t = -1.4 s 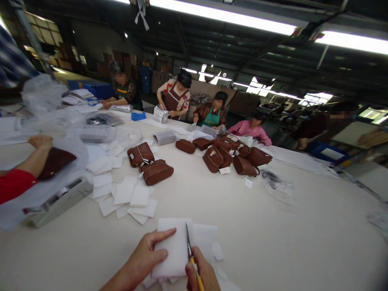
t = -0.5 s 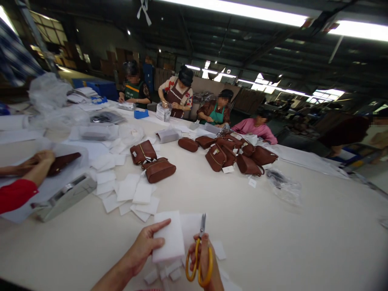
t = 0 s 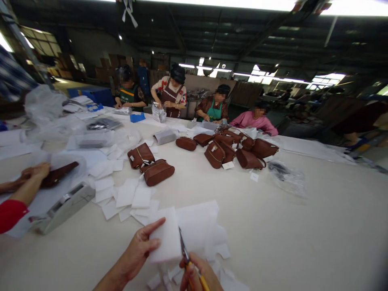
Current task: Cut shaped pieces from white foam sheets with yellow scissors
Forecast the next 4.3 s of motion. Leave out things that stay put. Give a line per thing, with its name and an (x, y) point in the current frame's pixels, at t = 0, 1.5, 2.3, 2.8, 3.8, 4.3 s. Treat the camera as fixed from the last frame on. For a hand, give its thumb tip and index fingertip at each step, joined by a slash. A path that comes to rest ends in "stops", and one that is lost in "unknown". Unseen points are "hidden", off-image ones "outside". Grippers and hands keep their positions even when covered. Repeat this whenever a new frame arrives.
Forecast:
yellow-handled scissors: hidden (192, 266) (187, 250) (196, 240) (207, 228) (214, 226)
stack of white foam squares: (164, 234) (169, 242) (168, 239) (152, 217) (140, 195) (140, 195)
single white foam square: hidden hidden hidden hidden (162, 211) (163, 227)
left hand: (160, 240)/(162, 219) (168, 249)/(170, 227) (166, 241)/(169, 224) (152, 213)/(141, 202) (159, 207)/(158, 205) (158, 225)/(161, 215)

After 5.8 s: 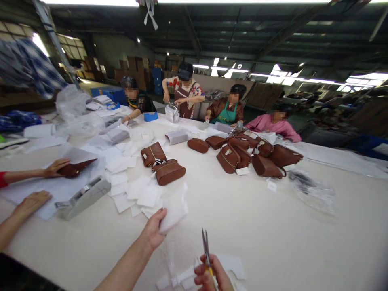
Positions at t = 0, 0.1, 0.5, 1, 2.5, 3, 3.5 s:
yellow-handled scissors: hidden (212, 257) (217, 240) (216, 240) (203, 263) (202, 266) (206, 269)
notched white foam sheets: (174, 208) (174, 214) (188, 237) (196, 221) (185, 222) (185, 224) hidden
left hand: (170, 210)/(170, 208) (173, 213)/(176, 212) (190, 240)/(199, 248) (190, 233)/(191, 226) (171, 219)/(175, 216) (173, 219)/(175, 217) unknown

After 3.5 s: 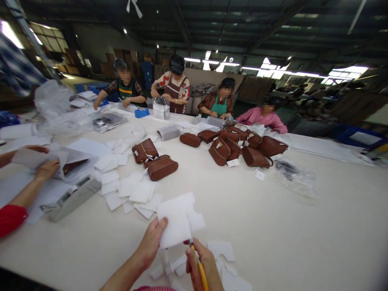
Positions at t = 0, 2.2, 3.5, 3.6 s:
yellow-handled scissors: (195, 255) hidden (203, 247) (200, 246)

